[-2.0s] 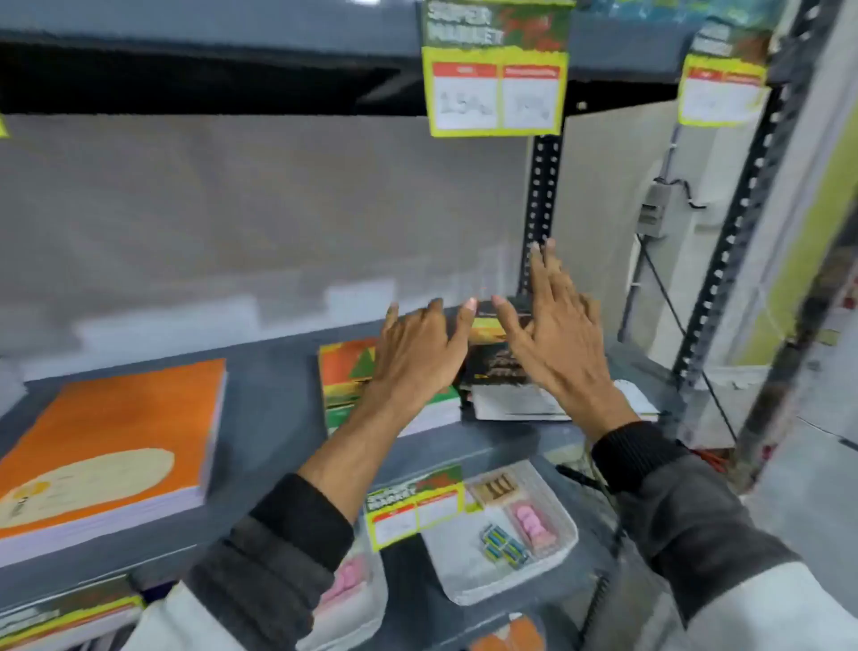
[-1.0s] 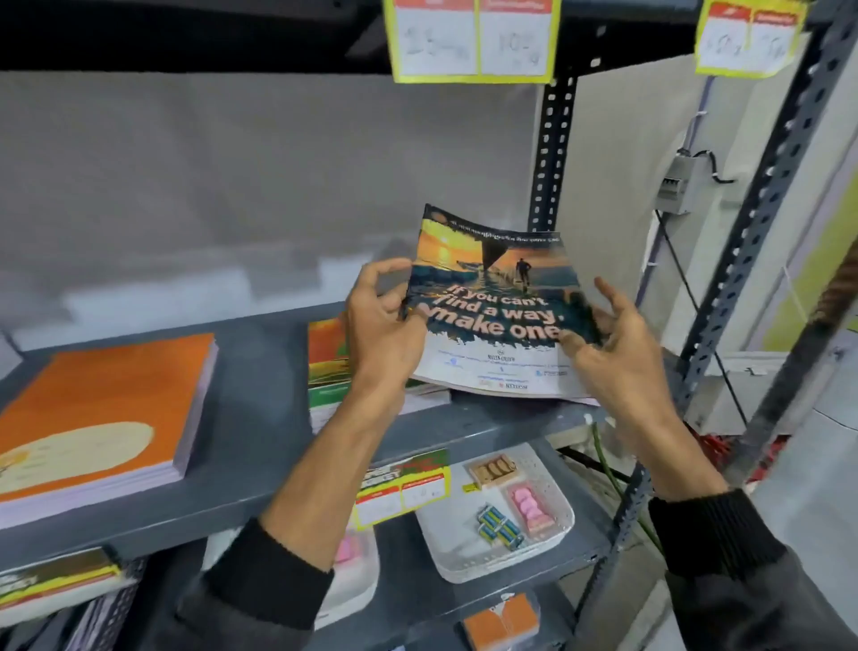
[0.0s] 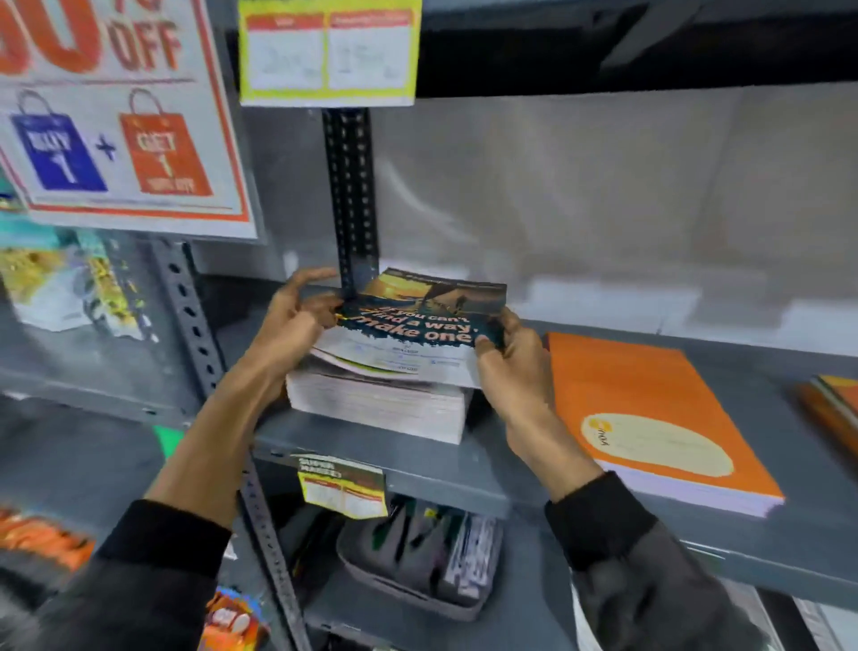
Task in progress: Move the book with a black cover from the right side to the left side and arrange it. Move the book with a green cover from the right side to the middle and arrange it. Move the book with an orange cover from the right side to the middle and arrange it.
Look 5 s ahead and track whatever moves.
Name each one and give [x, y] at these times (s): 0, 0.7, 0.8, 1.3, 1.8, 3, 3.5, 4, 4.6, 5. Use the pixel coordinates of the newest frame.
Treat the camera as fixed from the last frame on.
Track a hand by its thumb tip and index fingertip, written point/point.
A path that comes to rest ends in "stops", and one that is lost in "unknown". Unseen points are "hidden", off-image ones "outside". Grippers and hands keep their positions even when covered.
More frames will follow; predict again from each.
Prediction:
left hand: [319, 326]/[339, 279] [357, 300]/[357, 281] [439, 287]/[432, 266] outside outside outside outside outside outside [842, 338]/[823, 303]
right hand: [484, 342]/[473, 306] [476, 321]/[500, 292] [529, 313]/[559, 277] outside outside outside outside outside outside outside

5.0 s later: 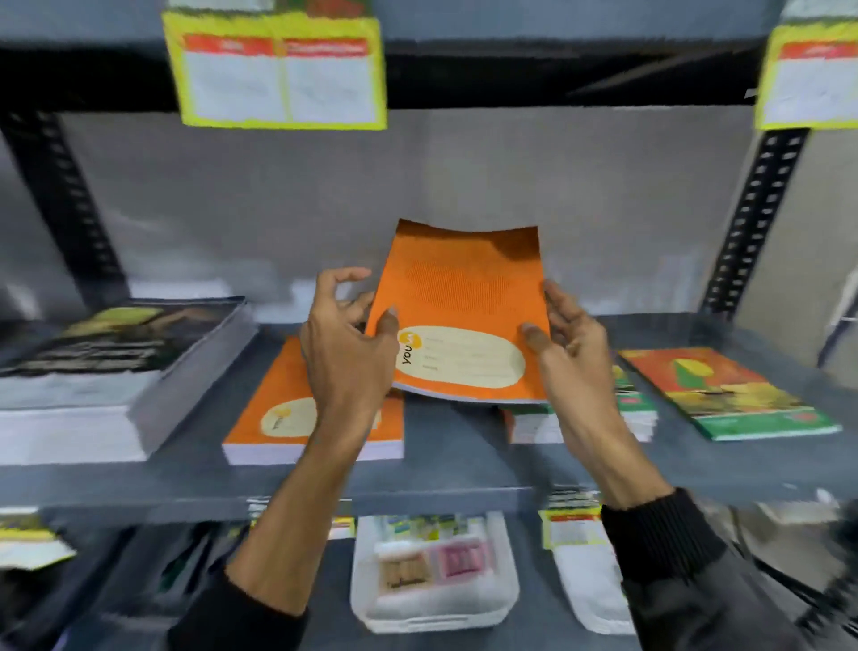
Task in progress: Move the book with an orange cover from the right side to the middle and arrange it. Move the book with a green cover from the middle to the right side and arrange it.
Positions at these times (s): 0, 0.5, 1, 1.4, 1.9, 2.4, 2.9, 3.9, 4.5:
orange book with oval label: [463, 315] [333, 380] stops
green and orange sailboat book: [721, 391] [721, 391] [721, 391] [721, 391] [745, 381] [683, 294] [566, 356] [563, 365] [563, 365]
left hand: [394, 308]/[368, 283] [264, 386]/[244, 351] [471, 327]/[452, 301] [775, 386]/[726, 371] [734, 417]/[702, 368] [654, 334]/[634, 274] [544, 384]/[522, 336] [525, 412]/[515, 387] [523, 412]/[515, 388]
right hand: [527, 329]/[523, 280] [386, 388]/[382, 376] [531, 318]/[547, 289] [762, 374]/[792, 340] [761, 395]/[802, 371] [719, 328]/[749, 289] [609, 374]/[630, 331] [631, 410]/[624, 385] [630, 415]/[630, 394]

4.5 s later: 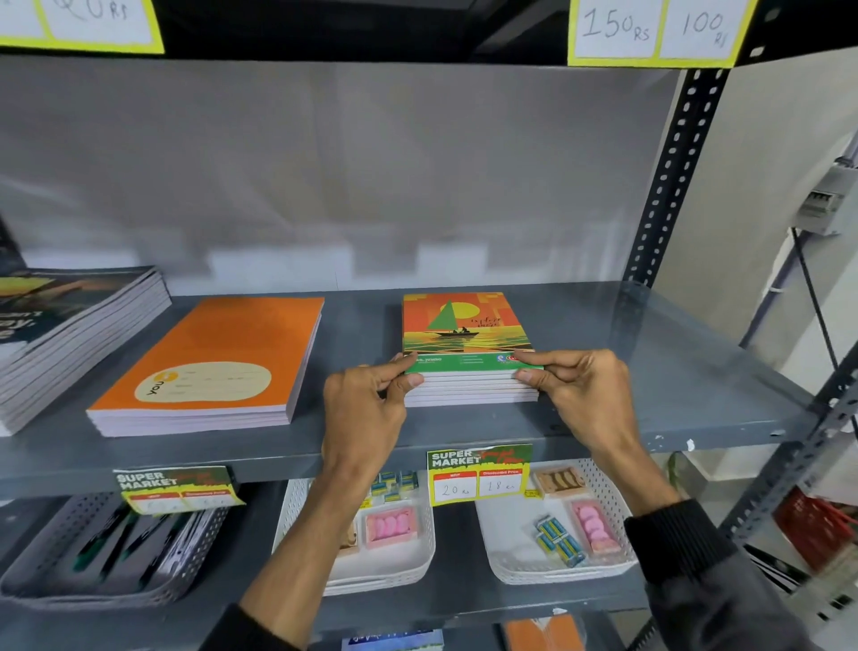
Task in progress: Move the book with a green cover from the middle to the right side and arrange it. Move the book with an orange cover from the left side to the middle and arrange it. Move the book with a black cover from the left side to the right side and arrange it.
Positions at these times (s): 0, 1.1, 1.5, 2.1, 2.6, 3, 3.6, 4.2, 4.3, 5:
left hand: [415, 375]/[408, 351] [364, 296]/[409, 307] [206, 281]/[231, 274] [117, 406]/[139, 366] [133, 412]/[126, 375] [113, 410]/[114, 380] [6, 331]/[130, 353] [42, 314]/[118, 358] outside/[63, 341] outside
right hand: [518, 376]/[520, 355] [537, 272]/[539, 278] [288, 300]/[333, 272] [208, 405]/[251, 362] [228, 409]/[252, 379] [233, 413]/[251, 390] [282, 329]/[276, 354] [235, 308]/[292, 298] [147, 293]/[224, 269] outside/[4, 305]

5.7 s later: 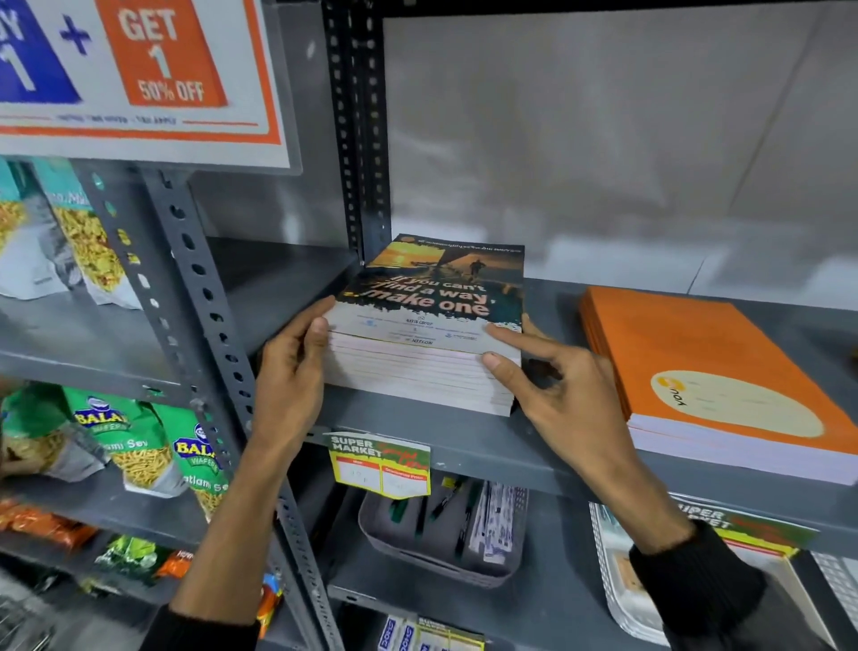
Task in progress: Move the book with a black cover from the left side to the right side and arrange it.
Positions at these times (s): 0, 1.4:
right hand: [485, 363]/[487, 325] [525, 327]/[523, 305]

